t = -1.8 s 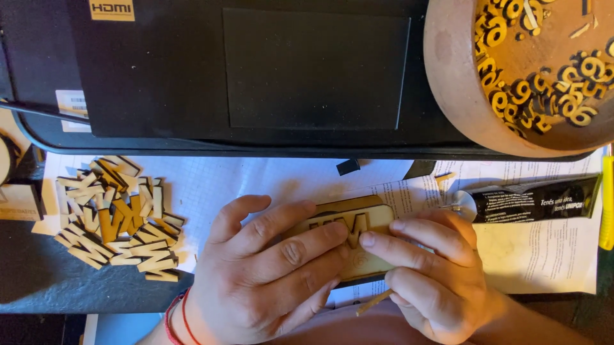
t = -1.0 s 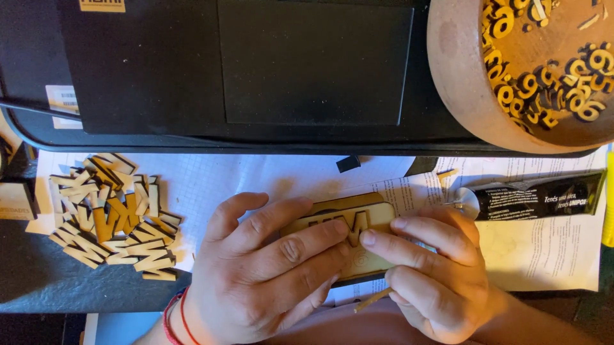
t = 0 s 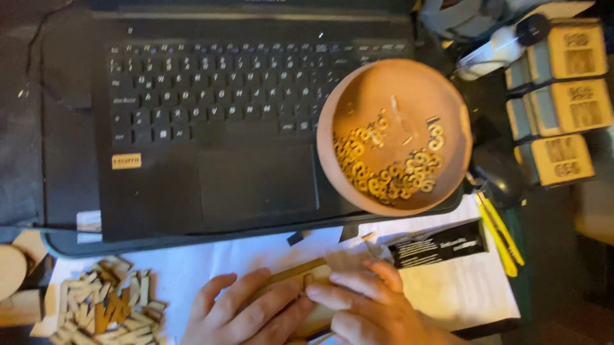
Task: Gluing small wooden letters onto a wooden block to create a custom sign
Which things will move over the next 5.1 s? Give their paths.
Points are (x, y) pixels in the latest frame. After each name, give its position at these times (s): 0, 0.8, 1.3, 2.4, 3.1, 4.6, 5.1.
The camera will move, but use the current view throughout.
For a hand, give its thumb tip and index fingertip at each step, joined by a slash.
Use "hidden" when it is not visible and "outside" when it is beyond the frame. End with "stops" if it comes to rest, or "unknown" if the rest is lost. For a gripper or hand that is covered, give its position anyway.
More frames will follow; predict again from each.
left hand: (303, 331)/(309, 296) (291, 341)/(294, 307) outside/(293, 318) outside/(299, 333) outside/(299, 318) (284, 333)/(296, 295) outside/(310, 293)
right hand: (332, 325)/(345, 328) (345, 331)/(347, 326) (360, 323)/(348, 308) (343, 316)/(338, 304) outside unknown

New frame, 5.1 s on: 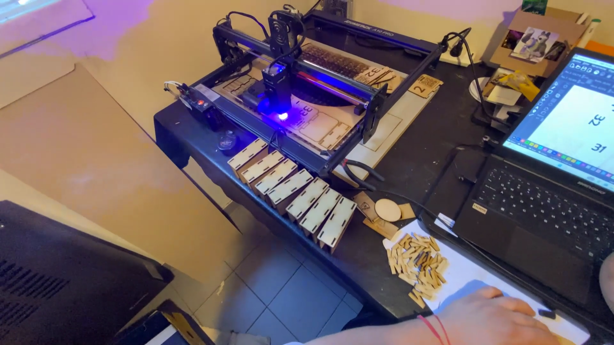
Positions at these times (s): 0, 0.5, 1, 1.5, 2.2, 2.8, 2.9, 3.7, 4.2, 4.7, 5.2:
left hand: outside/(561, 340) outside/(561, 341) (527, 318)/(527, 319) (556, 324)/(564, 322) (547, 319)/(551, 319) (551, 325)/(566, 334) (552, 326)/(565, 336) (552, 327)/(565, 334) (549, 325)/(560, 331) (521, 322)/(516, 329) (517, 325)/(522, 331)

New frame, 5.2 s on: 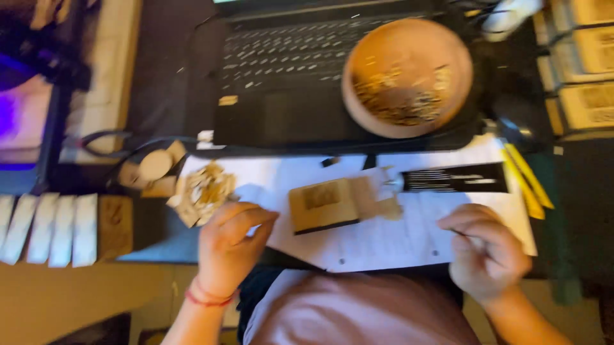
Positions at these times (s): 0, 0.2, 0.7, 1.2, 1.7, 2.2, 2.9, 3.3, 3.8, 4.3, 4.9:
thin wooden glue stick: (459, 233) (457, 230) (476, 233) (484, 232) (450, 207) (407, 198) (388, 189) (392, 186) (395, 186) stops
small wooden number 6: hidden hidden hidden hidden hidden hidden (252, 208) (258, 219) (287, 228) (282, 234) (282, 235)
left hand: (272, 214)/(272, 219) (268, 201)/(250, 217) (261, 195)/(245, 211) (377, 107)/(377, 91) (379, 83)/(378, 81) (302, 147)/(311, 136) (251, 215)/(252, 202) (257, 228)/(254, 209) (284, 237)/(283, 224) (280, 242)/(280, 229) (280, 242)/(281, 229)
right hand: (458, 239)/(462, 233) (462, 237)/(461, 233) (482, 240)/(474, 233) (493, 235)/(481, 228) (457, 211)/(458, 215) (417, 202)/(411, 197) (397, 200)/(399, 192) (410, 199)/(405, 194) (413, 201)/(411, 198) (404, 199)/(407, 196) (416, 203)/(411, 199)

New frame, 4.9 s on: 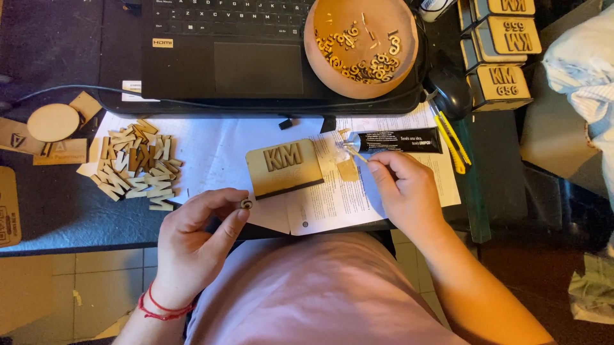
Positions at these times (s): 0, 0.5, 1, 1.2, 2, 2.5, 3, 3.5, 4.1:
thin wooden glue stick: (357, 155) (371, 148) (400, 118) (562, 11) (462, 101) outside (464, 129) (362, 218) (356, 206)
small wooden number 6: (246, 204) (247, 205) (248, 202) (256, 200) (272, 206) (269, 203) (266, 204) (294, 217) (323, 221)
left hand: (244, 212)/(244, 198) (245, 212)/(246, 200) (248, 212)/(247, 196) (254, 211)/(255, 195) (269, 216)/(271, 196) (268, 214)/(268, 193) (268, 212)/(267, 190) (292, 229)/(299, 203) (318, 225)/(326, 214)
right hand: (374, 166)/(369, 164) (386, 155)/(375, 169) (414, 146)/(404, 151) (556, 62)/(522, 63) (466, 110)/(494, 111) outside (581, 97)/(576, 91) (375, 222)/(377, 211) (354, 221)/(350, 217)

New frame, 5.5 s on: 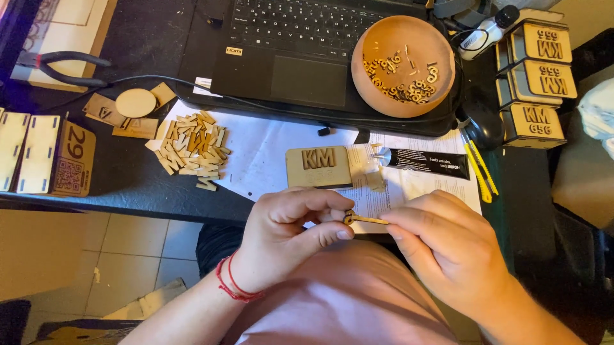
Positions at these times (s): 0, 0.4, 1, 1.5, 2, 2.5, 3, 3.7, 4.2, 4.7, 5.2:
right hand: (394, 226)/(384, 215) (400, 226)/(389, 218) (400, 225)/(390, 216) (400, 229)/(390, 221) (401, 233)/(394, 227) (403, 232)/(395, 225) (403, 230)/(394, 223) (398, 233)/(390, 227) (402, 225)/(396, 218) (401, 226)/(395, 218) (399, 222)/(391, 215)

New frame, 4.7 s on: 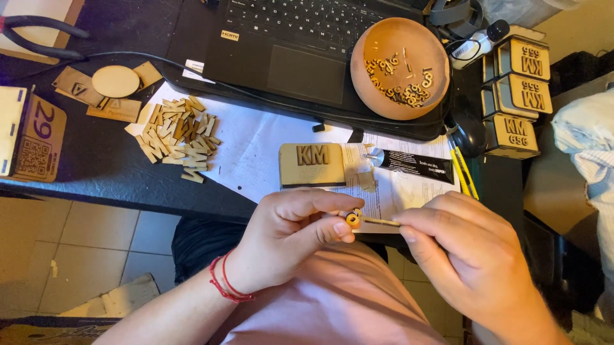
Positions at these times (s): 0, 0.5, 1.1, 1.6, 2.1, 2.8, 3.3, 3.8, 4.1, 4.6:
thin wooden glue stick: (381, 221) (377, 217) (376, 219) (373, 220) (371, 218) (421, 210) (376, 198) (379, 199) stops
small wooden number 6: (353, 218) (352, 221) (351, 221) (350, 222) (351, 223) (303, 186) (306, 168) stops
left hand: (348, 229)/(358, 204) (345, 228)/(359, 207) (343, 229)/(356, 208) (344, 232)/(356, 210) (343, 232)/(356, 211) (305, 196)/(304, 182) (301, 172)/(306, 166) (305, 173)/(306, 169) (305, 173)/(307, 164) (304, 174)/(303, 168)
right hand: (405, 228)/(398, 219) (404, 224)/(395, 217) (400, 220)/(395, 214) (398, 221)/(393, 215) (395, 218)/(391, 213) (431, 213)/(428, 208) (386, 202)/(385, 198) (389, 201)/(388, 197) (390, 201)/(390, 197) (391, 201)/(392, 195)

